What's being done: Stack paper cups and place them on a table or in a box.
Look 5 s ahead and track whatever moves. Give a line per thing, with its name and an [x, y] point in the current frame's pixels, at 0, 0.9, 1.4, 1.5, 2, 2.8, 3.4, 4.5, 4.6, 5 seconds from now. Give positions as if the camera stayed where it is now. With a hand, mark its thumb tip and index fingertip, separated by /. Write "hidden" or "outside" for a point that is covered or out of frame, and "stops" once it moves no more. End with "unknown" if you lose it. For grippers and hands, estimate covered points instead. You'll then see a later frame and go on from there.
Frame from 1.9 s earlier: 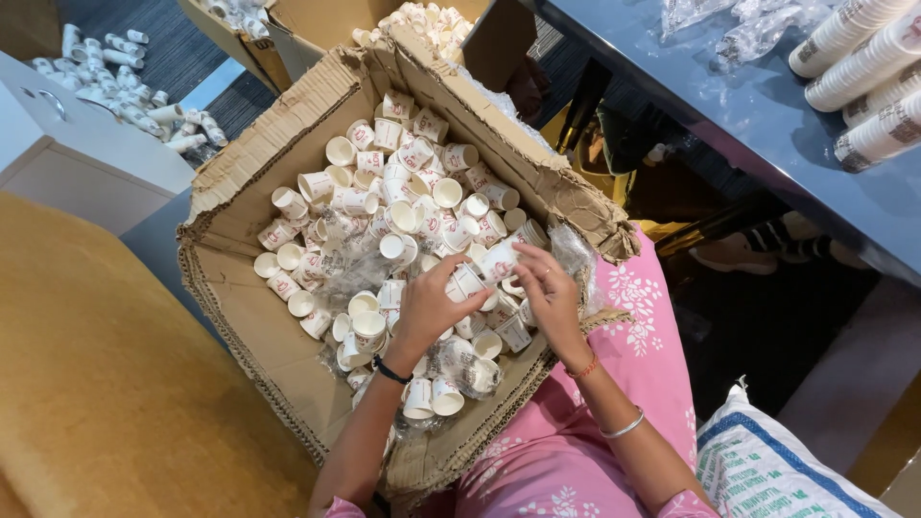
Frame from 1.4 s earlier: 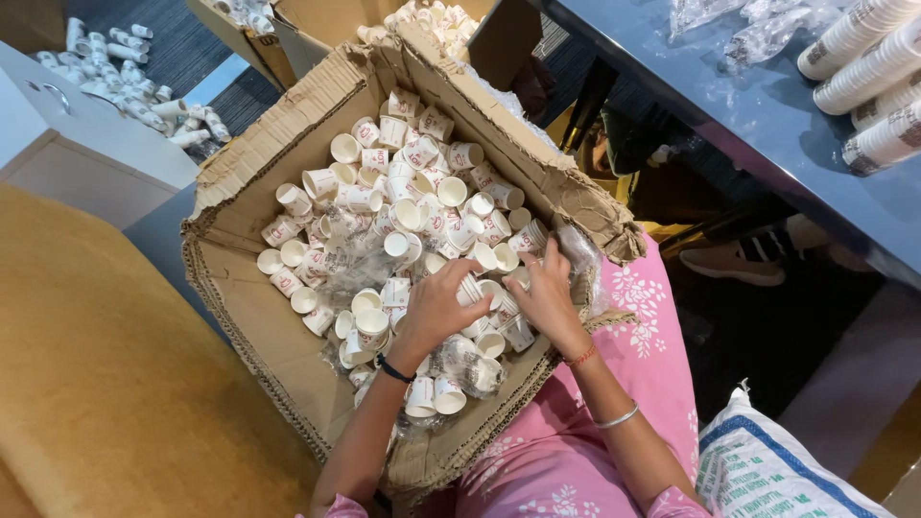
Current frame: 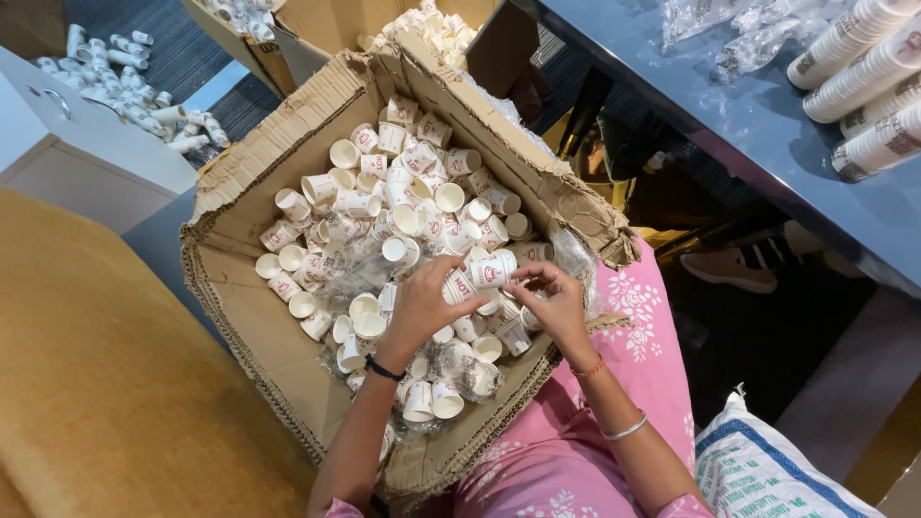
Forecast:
stack of nested paper cups: [459, 288] [475, 289] [470, 287] [467, 285] [453, 289] [442, 300] [458, 297] [463, 306] [453, 291] [442, 288]
left hand: [479, 298]/[460, 264] [488, 314]/[482, 257] [490, 314]/[481, 250] [488, 310]/[481, 258] [473, 306]/[471, 266] [453, 317]/[454, 279] [467, 319]/[464, 283] [477, 331]/[491, 286] [471, 313]/[472, 278] [456, 305]/[452, 267]
right hand: [510, 287]/[518, 274] [502, 294]/[512, 273] [503, 292]/[495, 277] [503, 287]/[491, 277] [496, 313]/[487, 297] [516, 281]/[518, 263] [510, 283]/[511, 277] [496, 291]/[495, 283] [501, 282]/[495, 280] [505, 312]/[499, 308]

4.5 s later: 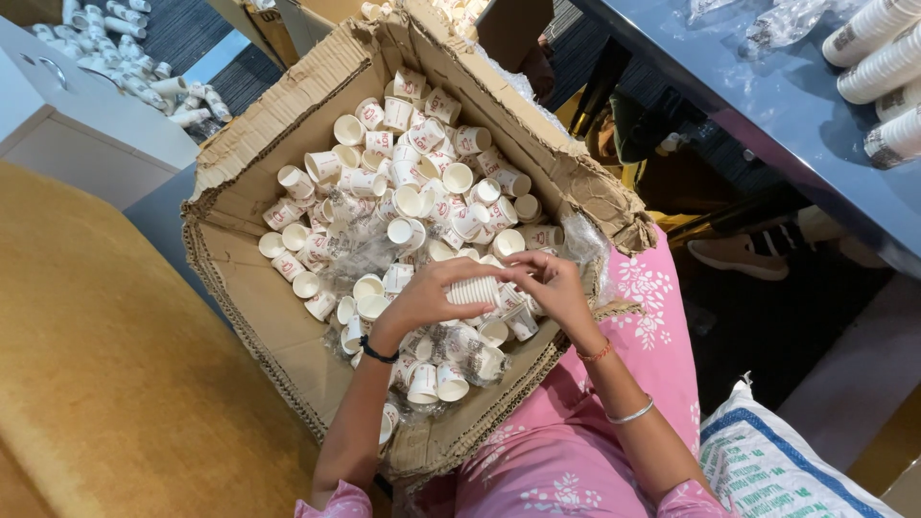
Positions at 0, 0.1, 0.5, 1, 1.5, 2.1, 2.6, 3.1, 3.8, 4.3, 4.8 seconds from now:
stack of nested paper cups: [473, 291] [464, 276] [452, 272] [474, 278] [470, 283] [454, 276] [451, 279] [469, 278] [453, 280] [461, 295] [468, 294]
left hand: [488, 316]/[503, 270] [482, 297]/[483, 262] [467, 289]/[463, 251] [481, 305]/[491, 248] [479, 307]/[485, 247] [460, 297]/[470, 253] [455, 303]/[467, 258] [470, 305]/[485, 248] [455, 300]/[468, 251] [459, 324]/[486, 265] [458, 323]/[484, 276]
right hand: [506, 276]/[506, 268] [512, 267]/[505, 265] [514, 298]/[508, 294] [503, 284]/[515, 264] [502, 290]/[503, 268] [520, 305]/[514, 303] [514, 269]/[510, 267] [504, 284]/[503, 277] [510, 304]/[503, 300] [519, 273]/[516, 266] [519, 276]/[516, 270]

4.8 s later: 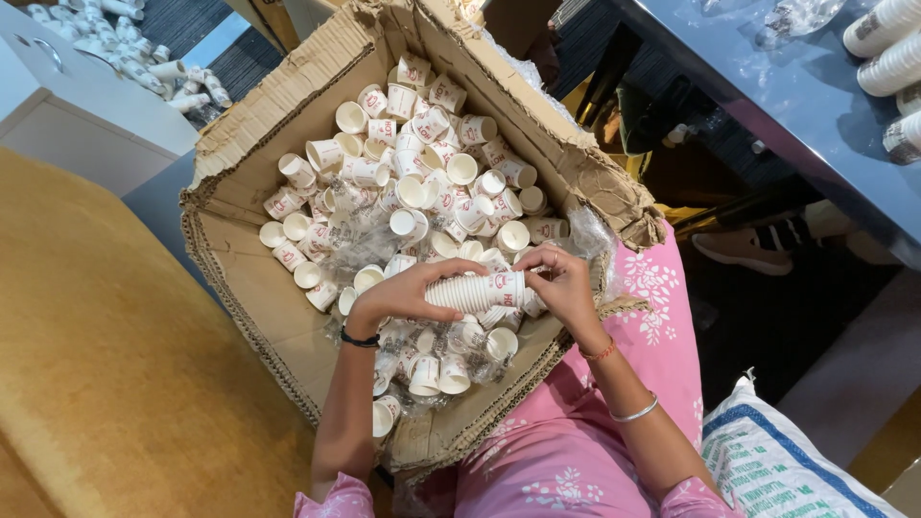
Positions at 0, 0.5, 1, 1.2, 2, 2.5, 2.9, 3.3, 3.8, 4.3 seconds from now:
stack of nested paper cups: [469, 292] [474, 300] [446, 270] [442, 267] [467, 283] [479, 281] [486, 287] [473, 288] [466, 270] [492, 276]
left hand: [459, 322]/[486, 274] [469, 327]/[502, 263] [444, 302]/[465, 246] [439, 300]/[461, 242] [457, 312]/[484, 249] [468, 316]/[496, 242] [477, 320]/[503, 245] [470, 316]/[498, 251] [463, 301]/[484, 237] [492, 310]/[504, 243]
right hand: [522, 274]/[519, 268] [512, 279]/[508, 265] [471, 306]/[465, 294] [469, 320]/[466, 305] [522, 259]/[510, 235] [525, 250]/[516, 238] [519, 260]/[514, 257] [553, 265]/[546, 240] [543, 289]/[531, 237] [541, 234]/[576, 202]

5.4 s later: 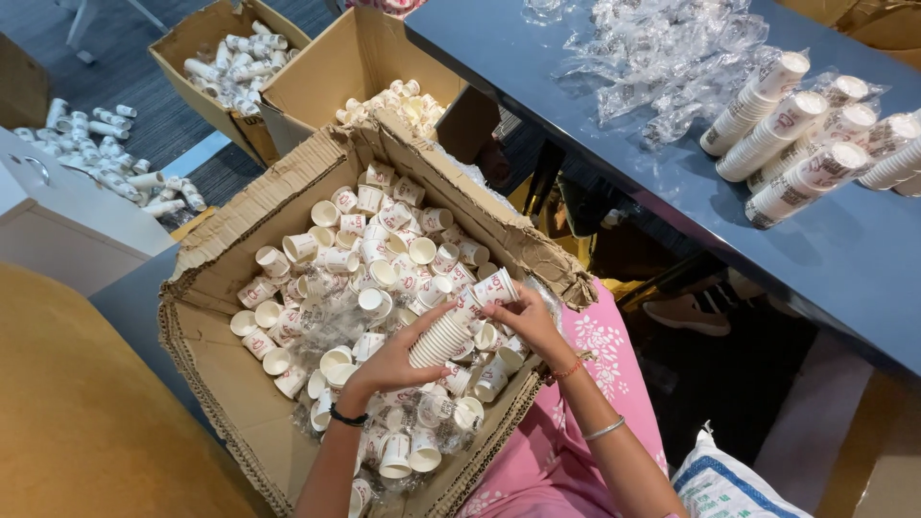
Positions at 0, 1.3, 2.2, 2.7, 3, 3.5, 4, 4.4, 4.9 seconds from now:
stack of nested paper cups: [442, 338] [445, 342] [451, 359] [488, 380] [491, 348] [517, 336] [509, 330] [517, 326] [500, 336]
clear plastic sleeve: hidden hidden hidden hidden [344, 297] [351, 315] [383, 299] [387, 301] [377, 296]
short bunch of paper cups: [495, 289] [477, 324] hidden hidden hidden hidden hidden hidden hidden
left hand: [445, 375]/[452, 304] [438, 375]/[455, 313] [443, 391]/[471, 335] [495, 410]/[510, 359] [377, 285]/[380, 275] [408, 301]/[387, 285] [346, 286]/[343, 284] [374, 293]/[357, 290] [418, 307]/[408, 308]
right hand: [488, 310]/[487, 294] [480, 345]/[474, 295] [482, 366]/[462, 327] [498, 376]/[472, 354] [523, 346]/[491, 327] [569, 343]/[518, 309] [546, 344]/[515, 308] [556, 341]/[526, 306] [535, 338]/[505, 312]

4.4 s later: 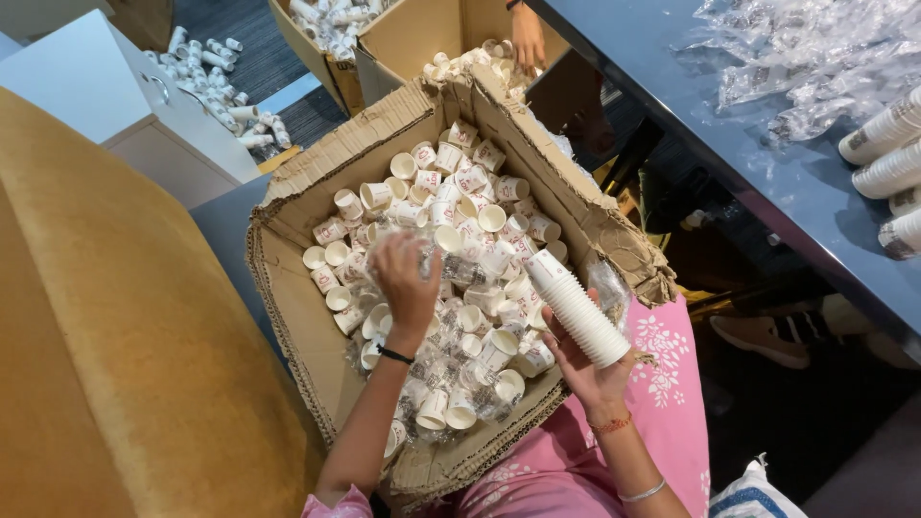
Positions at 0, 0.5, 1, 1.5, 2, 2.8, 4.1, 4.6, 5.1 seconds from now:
stack of nested paper cups: [577, 308] [559, 316] [548, 311] [547, 316] [538, 323] [534, 320] [541, 315] [513, 302] [504, 306]
clear plastic sleeve: [450, 260] [439, 255] [442, 229] [467, 225] [475, 266] [491, 245] [506, 246] [494, 291] [498, 303]
left hand: [438, 251]/[423, 245] [477, 272]/[467, 272] [487, 278]/[487, 268] [493, 282]/[492, 275] [494, 312]/[499, 300] [510, 296]/[503, 292] [552, 338]/[533, 336] [544, 334]/[531, 330] [576, 385]/[567, 373]
right hand: [618, 331]/[590, 290] [596, 323]/[568, 292] [580, 325]/[555, 292] [572, 333]/[555, 300] [557, 342]/[546, 298] [538, 348]/[540, 303] [552, 332]/[553, 316] [542, 326]/[576, 295] [553, 321]/[558, 302]

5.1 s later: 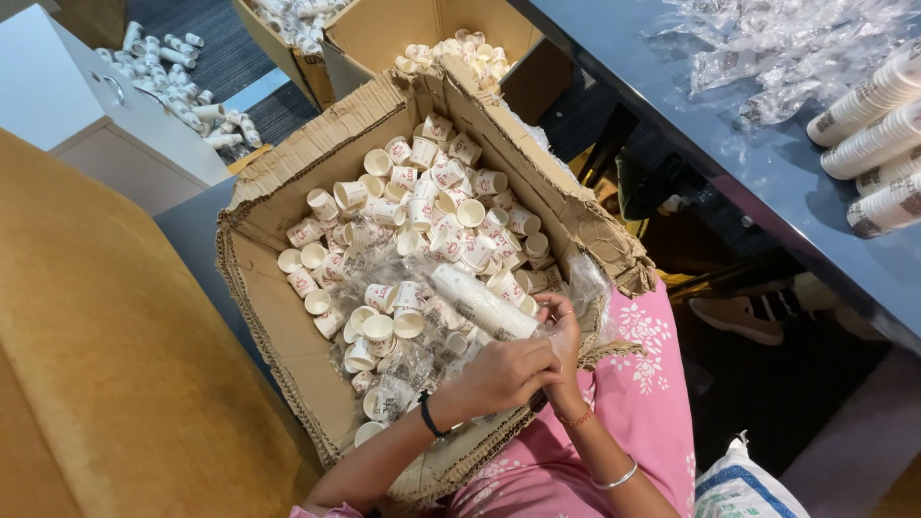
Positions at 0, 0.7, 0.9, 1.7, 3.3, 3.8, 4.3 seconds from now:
stack of nested paper cups: [485, 304] [511, 302] [501, 304] [526, 268] outside outside outside
clear plastic sleeve: [479, 301] [511, 302] [501, 304] [526, 265] outside outside outside
wrapped cup stack with dark label: [886, 207] [886, 207] [886, 207] [886, 207] [886, 207] [902, 115] [902, 95]
wrapped white cup stack: [873, 142] [873, 142] [873, 142] [873, 142] [873, 142] [867, 87] [861, 69]
left hand: [559, 379]/[549, 368] [509, 318]/[513, 279] [495, 311]/[509, 283] [516, 334]/[536, 297] unknown
right hand: [535, 316]/[539, 297] [539, 317]/[540, 310] [524, 328]/[518, 315] [522, 320]/[527, 283] [853, 203]/outside [809, 143]/outside [815, 132]/outside

